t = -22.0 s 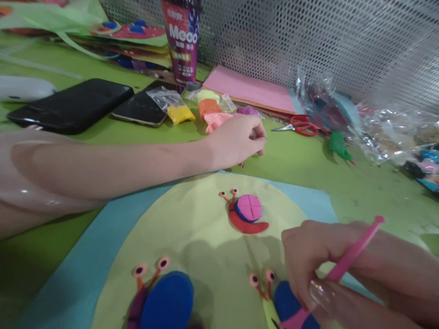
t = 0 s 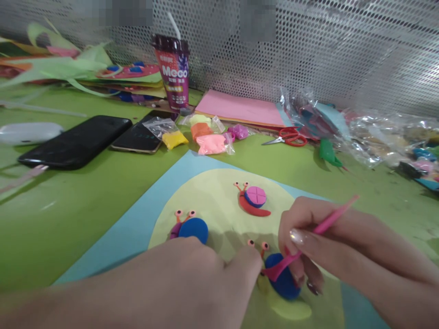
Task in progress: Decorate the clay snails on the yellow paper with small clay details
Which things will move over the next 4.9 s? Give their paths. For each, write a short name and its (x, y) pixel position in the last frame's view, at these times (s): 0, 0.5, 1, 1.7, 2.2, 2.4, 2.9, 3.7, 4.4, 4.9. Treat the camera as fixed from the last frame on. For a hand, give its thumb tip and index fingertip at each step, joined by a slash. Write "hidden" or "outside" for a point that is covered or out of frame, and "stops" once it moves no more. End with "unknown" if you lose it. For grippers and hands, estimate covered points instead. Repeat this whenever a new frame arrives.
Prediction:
pink plastic sculpting tool: (312, 237) (310, 236) (321, 192) (301, 172) (292, 180) (294, 181) (301, 193) (291, 219) (290, 223) (298, 217)
right hand: (289, 237)/(287, 260) (287, 236)/(284, 256) (316, 172)/(313, 197) (306, 160)/(306, 172) (298, 164)/(301, 178) (294, 169)/(297, 179) (300, 175)/(300, 193) (290, 210)/(290, 224) (291, 212)/(290, 226) (294, 204)/(297, 220)

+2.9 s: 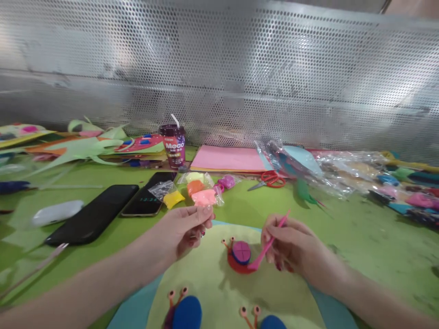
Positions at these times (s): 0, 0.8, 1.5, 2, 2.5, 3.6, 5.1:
pink plastic sculpting tool: (270, 242) (263, 269) (263, 273) (270, 266) (269, 269) (271, 265) (269, 252)
left hand: (217, 208)/(207, 227) (218, 214)/(214, 232) (220, 220)/(213, 240) (222, 224)/(214, 242) (222, 227)/(215, 245) (236, 273)/(233, 285) unknown
right hand: (266, 227)/(270, 241) (259, 261)/(265, 275) (261, 263)/(264, 276) (265, 254)/(271, 269) (264, 257)/(270, 269) (267, 252)/(271, 266) (271, 241)/(270, 254)

